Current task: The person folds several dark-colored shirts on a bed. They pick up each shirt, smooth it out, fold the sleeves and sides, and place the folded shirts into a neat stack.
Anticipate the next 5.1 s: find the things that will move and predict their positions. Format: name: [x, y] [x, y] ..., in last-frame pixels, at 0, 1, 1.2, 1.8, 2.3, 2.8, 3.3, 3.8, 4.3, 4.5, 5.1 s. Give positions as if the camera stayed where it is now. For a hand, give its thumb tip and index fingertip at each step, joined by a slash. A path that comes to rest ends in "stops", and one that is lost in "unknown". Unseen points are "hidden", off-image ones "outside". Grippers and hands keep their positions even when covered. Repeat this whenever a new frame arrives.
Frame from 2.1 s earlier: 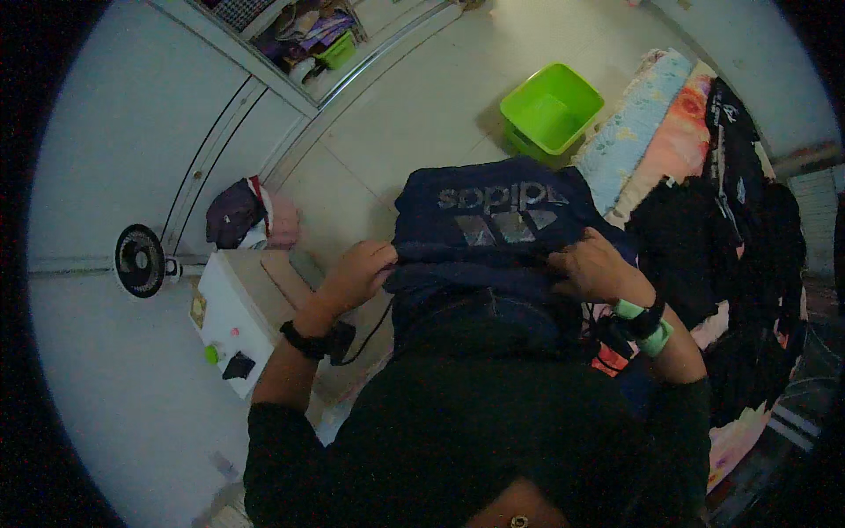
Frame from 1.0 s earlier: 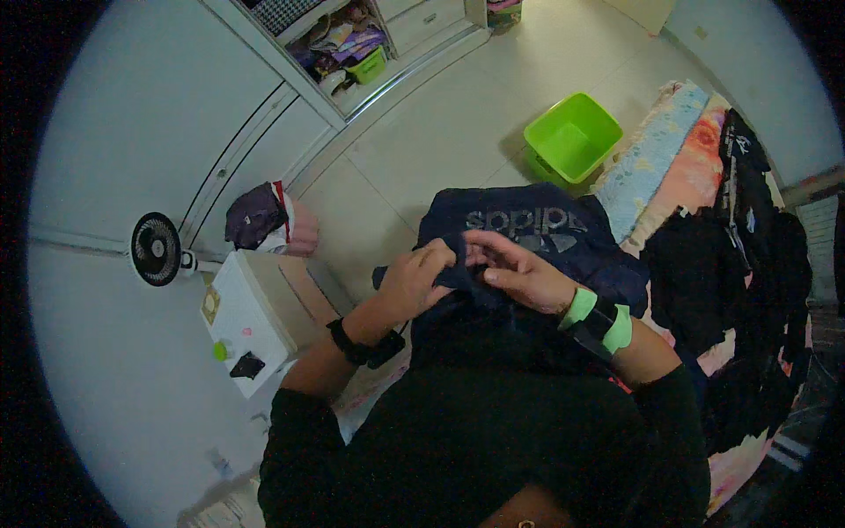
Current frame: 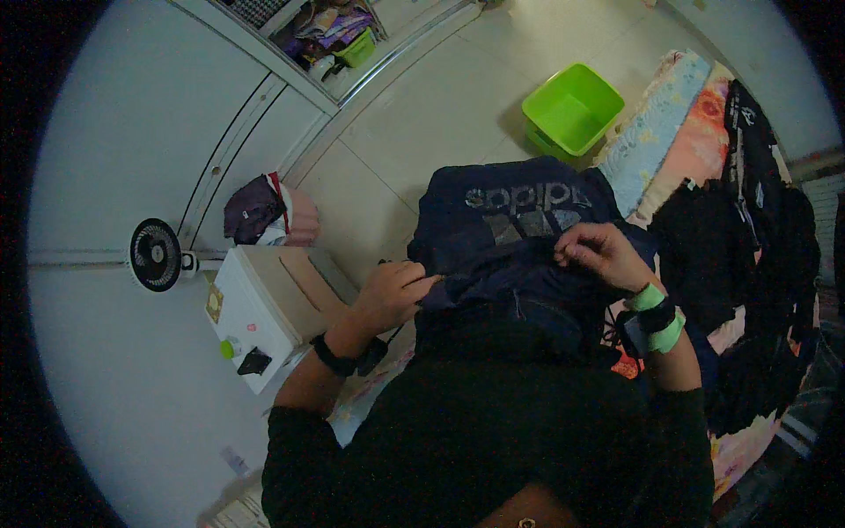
navy Adidas T-shirt: [508, 235] [522, 233] [521, 231] [538, 225] [555, 222] [543, 217] [544, 215] [574, 97] [571, 53] [553, 54] [557, 49]
left hand: [423, 291]/[431, 283] [403, 258]/[410, 246] [400, 258]/[406, 247] [392, 216]/[396, 203] [380, 202]/[379, 187] [363, 190]/[364, 174] [363, 206]/[364, 193] [396, 37]/[404, 8] outside outside outside
right hand: [566, 253]/[559, 250] [594, 283]/[586, 272] [599, 277]/[594, 259] [611, 281]/[613, 268] [595, 297]/[591, 281] [631, 264]/[636, 240] [640, 231]/[642, 219] [709, 92]/[710, 75] [719, 40]/[713, 30] [711, 68]/[711, 47] [728, 75]/[729, 64]

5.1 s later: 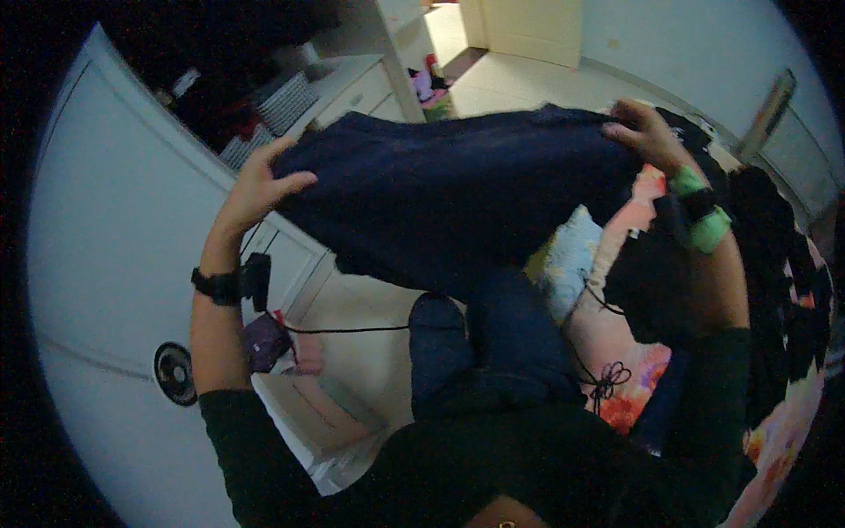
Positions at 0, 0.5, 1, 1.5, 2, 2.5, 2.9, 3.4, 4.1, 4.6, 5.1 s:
navy Adidas T-shirt: [456, 191] [483, 190] [481, 180] [488, 183] [561, 96] [744, 164] [702, 190] [667, 232] [657, 249] [669, 256] [665, 264]
left hand: [312, 169]/[306, 154] [338, 160]/[326, 161] [316, 141]/[317, 143] [285, 133]/[300, 141] [256, 18]/[255, 1] outside outside [612, 178]/[600, 161] [583, 365]/[583, 347] [575, 378]/[597, 363] [592, 349]/[599, 326]
right hand: [610, 130]/[611, 117] [674, 120]/[668, 103] [654, 99]/[646, 85] [642, 94]/[638, 93] unknown

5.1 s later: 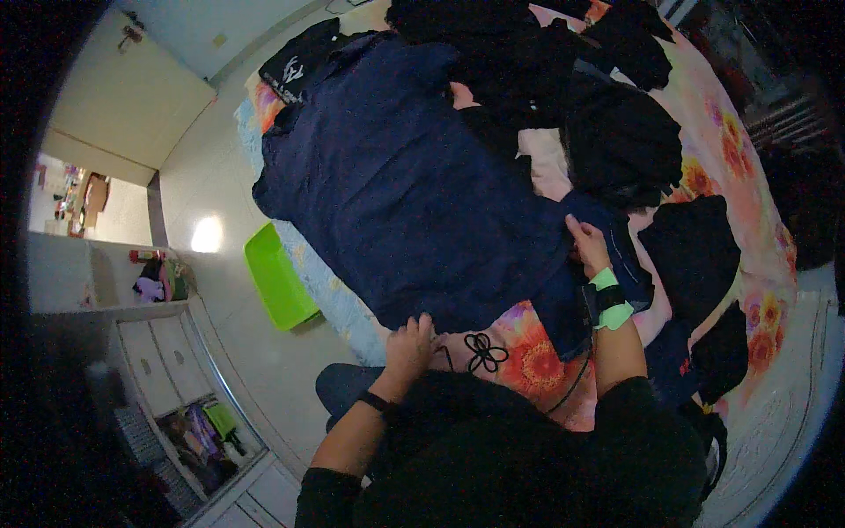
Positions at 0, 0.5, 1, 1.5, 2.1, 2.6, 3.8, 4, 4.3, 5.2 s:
navy Adidas T-shirt: [409, 191] [407, 193] [413, 214] [411, 205] [388, 187] [401, 189] [386, 169] [372, 184] [390, 180] [373, 182]
left hand: [444, 340]/[425, 321] [430, 338]/[414, 339] [425, 392]/[418, 393] [379, 304]/[367, 293] [411, 284]/[360, 253] [417, 285]/[365, 255] [411, 319]/[391, 312] [420, 312]/[389, 302] [441, 321]/[422, 308] [438, 323]/[441, 316]
right hand: [567, 220]/[569, 238] [602, 206]/[597, 224] [611, 189]/[600, 190] [596, 198]/[606, 194] [486, 123]/[491, 118] [502, 125]/[507, 116] [280, 190]/[279, 184] [306, 97]/[307, 100] [345, 90]/[347, 92] [302, 96]/[288, 90]

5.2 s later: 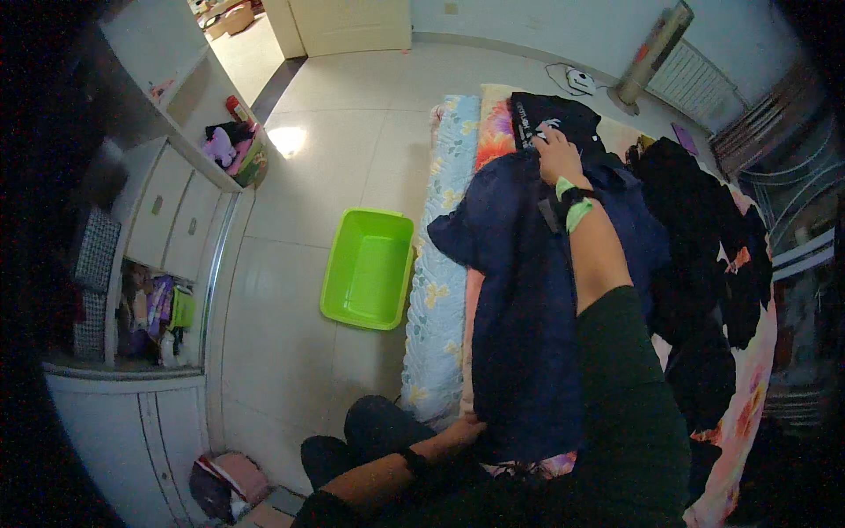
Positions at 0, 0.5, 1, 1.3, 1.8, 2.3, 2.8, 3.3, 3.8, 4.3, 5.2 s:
navy Adidas T-shirt: [544, 290] [562, 280] [581, 295] [576, 314] [591, 337] [583, 321] [593, 315] [598, 303] [569, 315] [598, 282] [604, 253]
left hand: [489, 426]/[489, 418] [494, 439]/[482, 426] [550, 468]/[560, 437] [538, 494]/[550, 479] [517, 438]/[516, 431] [498, 456]/[503, 439] [494, 445]/[500, 435] [434, 355]/[437, 354] [499, 224]/[503, 217] [575, 198]/[597, 184] [528, 188]/[535, 176]
right hand: [541, 160]/[534, 142] [438, 236]/[442, 225] [619, 192]/[616, 192] [617, 288]/[611, 285] [556, 431]/[564, 427] [589, 414]/[595, 411] [569, 440]/[576, 439] [592, 444]/[592, 442] [533, 460]/[532, 459] [548, 385]/[548, 381] [571, 211]/[575, 219]

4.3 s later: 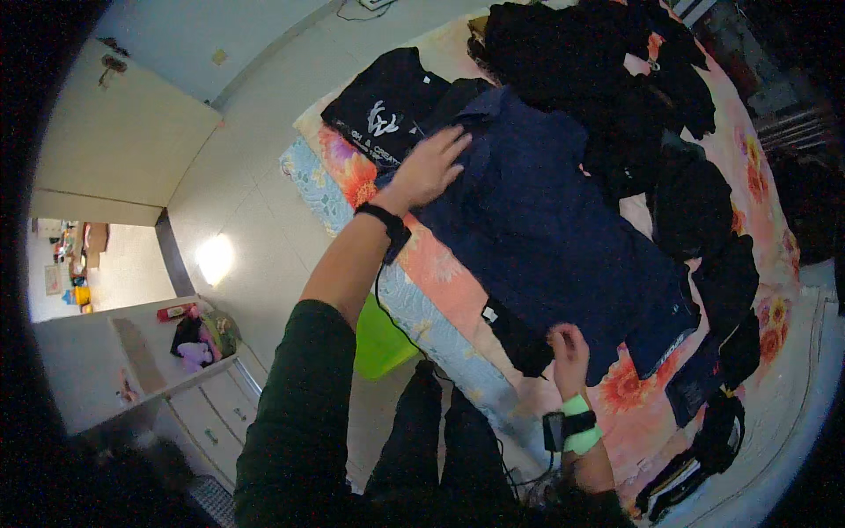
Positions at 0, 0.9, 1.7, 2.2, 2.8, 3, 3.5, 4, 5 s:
navy Adidas T-shirt: [535, 224] [521, 196] [518, 184] [532, 209] [523, 222] [525, 225] [526, 231] [552, 266] [531, 284]
left hand: [455, 164]/[463, 134] [409, 190]/[405, 172] [451, 192]/[458, 166] [459, 165]/[465, 134] [367, 206]/[369, 208] [379, 204]/[381, 209] [369, 193]/[377, 193] [342, 229]/[354, 224] [468, 312]/[483, 302]
right hand: [555, 335]/[553, 331] [461, 184]/[471, 182] [474, 208]/[486, 181] [462, 235]/[465, 217] [591, 375]/[582, 372] [599, 362]/[585, 360] [616, 336]/[608, 333] [665, 353]/[652, 343] [609, 359]/[614, 346]

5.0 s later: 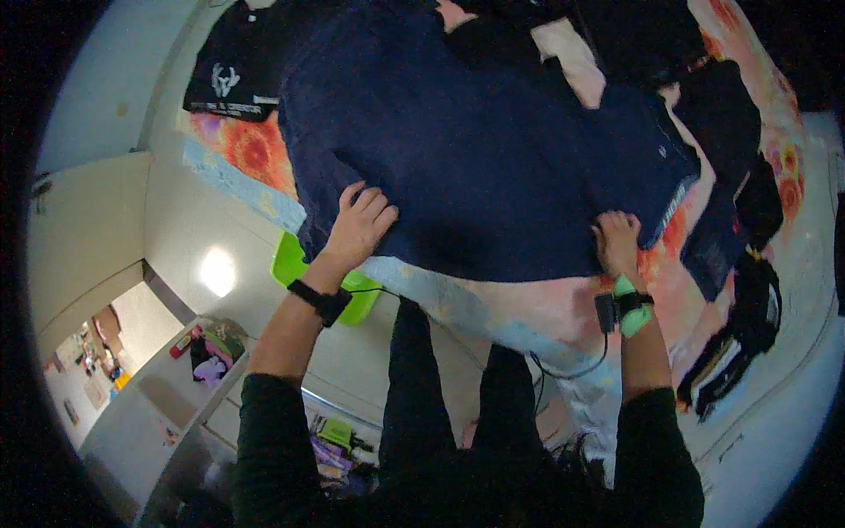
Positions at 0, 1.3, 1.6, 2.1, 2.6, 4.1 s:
navy Adidas T-shirt: [456, 165] [460, 157] [451, 163] [460, 204] [458, 202] [503, 199]
left hand: [385, 223]/[397, 205] [344, 31]/[333, 15] [307, 59]/[306, 44] [367, 237]/[373, 220] [315, 148]/[314, 123] [431, 205]/[436, 193]
right hand: [596, 232]/[596, 214] [617, 133]/[605, 111] [641, 156]/[639, 137] [631, 209]/[628, 194] [599, 207]/[611, 184] [689, 132]/[682, 129]

